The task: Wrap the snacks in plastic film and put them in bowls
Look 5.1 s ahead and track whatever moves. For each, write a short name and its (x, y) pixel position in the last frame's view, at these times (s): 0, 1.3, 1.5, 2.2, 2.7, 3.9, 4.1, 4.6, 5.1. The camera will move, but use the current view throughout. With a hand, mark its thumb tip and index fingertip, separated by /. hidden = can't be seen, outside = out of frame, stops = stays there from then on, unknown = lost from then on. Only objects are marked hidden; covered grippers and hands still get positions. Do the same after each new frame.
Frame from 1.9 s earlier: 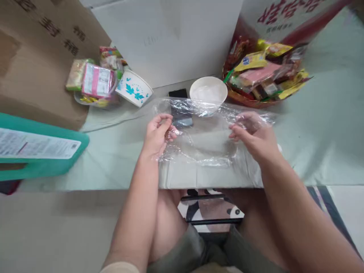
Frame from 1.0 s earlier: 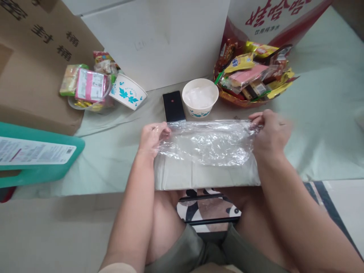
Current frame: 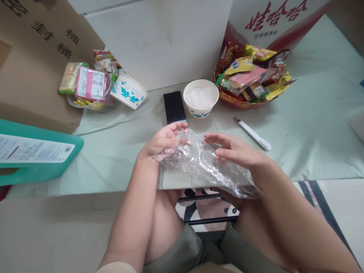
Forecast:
clear plastic film sheet: (202, 163) (203, 128) (204, 130) (201, 131) (200, 132) (203, 130) (201, 128) (201, 129) (202, 135)
left hand: (182, 144)/(186, 127) (194, 127)/(181, 116) (199, 128)/(196, 125) (192, 122)/(187, 131) (198, 129)/(184, 120) (192, 126)/(184, 124) (183, 125)/(179, 123) (191, 131)/(193, 127) (192, 136)/(190, 139)
right hand: (212, 152)/(203, 138) (223, 124)/(224, 126) (219, 126)/(220, 127) (216, 130)/(217, 130) (216, 130)/(217, 130) (216, 132)/(229, 114) (214, 134)/(212, 132) (211, 137)/(208, 129) (214, 139)/(212, 140)

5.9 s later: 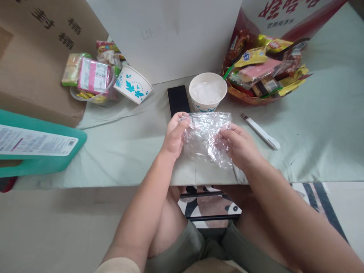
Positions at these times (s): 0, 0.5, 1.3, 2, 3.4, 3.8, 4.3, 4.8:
clear plastic film sheet: (208, 136) (209, 131) (211, 128) (210, 136) (194, 124) (211, 114) (205, 84) (209, 92)
left hand: (193, 116)/(188, 117) (203, 130)/(200, 125) (200, 126)/(196, 121) (198, 130)/(197, 127) (199, 115)/(189, 116) (218, 115)/(210, 111) (208, 78)/(210, 78) (220, 85)/(220, 85)
right hand: (216, 132)/(218, 134) (215, 130)/(218, 134) (222, 128)/(226, 118) (216, 135)/(221, 123) (233, 113)/(238, 124) (254, 109)/(258, 118) (271, 103)/(272, 112) (276, 102)/(277, 111)

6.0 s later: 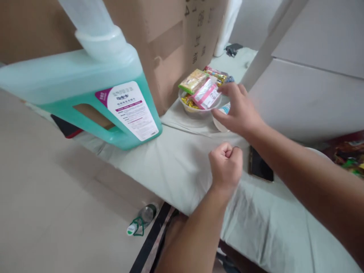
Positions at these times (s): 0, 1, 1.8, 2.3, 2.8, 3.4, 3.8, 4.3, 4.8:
pink snack packet: (206, 93) (350, 235) (290, 191) (296, 199) (287, 209) (295, 228) (307, 227) (299, 228) (298, 212)
clear plastic film wrapper: hidden (358, 237) (319, 203) (331, 221) (312, 226) (328, 246) (355, 251) (349, 252) (342, 237)
white utility knife: hidden hidden (356, 234) outside (354, 240) outside stops
left hand: (237, 153)/(225, 162) (363, 232)/(322, 205) (324, 206)/(304, 182) (342, 230)/(322, 210) (307, 229)/(295, 201) (289, 216)/(298, 213) (304, 234)/(305, 230) (307, 228)/(308, 218) (269, 173)/(264, 183)
right hand: (212, 110)/(216, 95) (301, 220)/(299, 198) (354, 235)/(328, 227) (338, 241)/(322, 250) (346, 237)/(335, 220) (357, 253)/(346, 250) outside outside outside

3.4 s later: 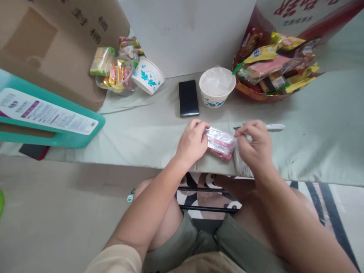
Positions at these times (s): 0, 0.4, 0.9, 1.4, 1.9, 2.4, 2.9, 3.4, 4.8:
pink snack packet: (220, 143) (222, 138) (219, 142) (217, 131) (221, 129) (212, 127) (214, 131) (210, 134) (224, 126)
clear plastic film wrapper: (226, 142) (240, 135) (239, 138) (230, 131) (230, 129) (228, 127) (235, 124) (229, 136) (184, 111)
left hand: (202, 136)/(210, 131) (213, 143)/(215, 140) (214, 137)/(217, 131) (177, 113)/(175, 122) (200, 126)/(202, 124) (188, 123)/(186, 126) (199, 143)/(203, 130) (191, 128)/(190, 131) (152, 99)/(163, 114)
right hand: (241, 136)/(234, 138) (261, 129)/(264, 127) (257, 130)/(260, 128) (266, 130)/(270, 125) (244, 135)/(242, 117) (251, 122)/(248, 122) (270, 120)/(265, 115) (250, 130)/(243, 131) (217, 132)/(215, 128)

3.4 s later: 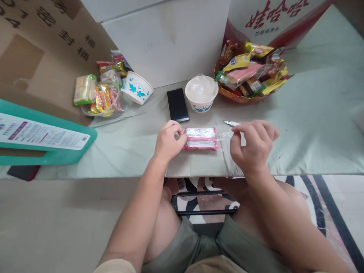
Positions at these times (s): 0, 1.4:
pink snack packet: (200, 139) (211, 131)
clear plastic film wrapper: (216, 140) (172, 119)
left hand: (181, 135)/(180, 138) (139, 112)/(151, 124)
right hand: (235, 132)/(228, 134) (205, 137)/(204, 133)

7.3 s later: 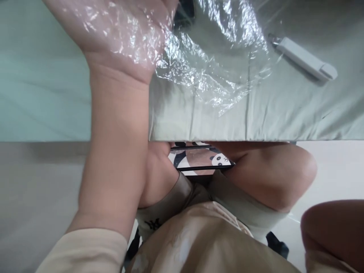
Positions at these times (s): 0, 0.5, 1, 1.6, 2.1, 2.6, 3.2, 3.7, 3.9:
clear plastic film wrapper: hidden (210, 42) (197, 103) (203, 58) (210, 66) (218, 77) (219, 81) (224, 76) (224, 71)

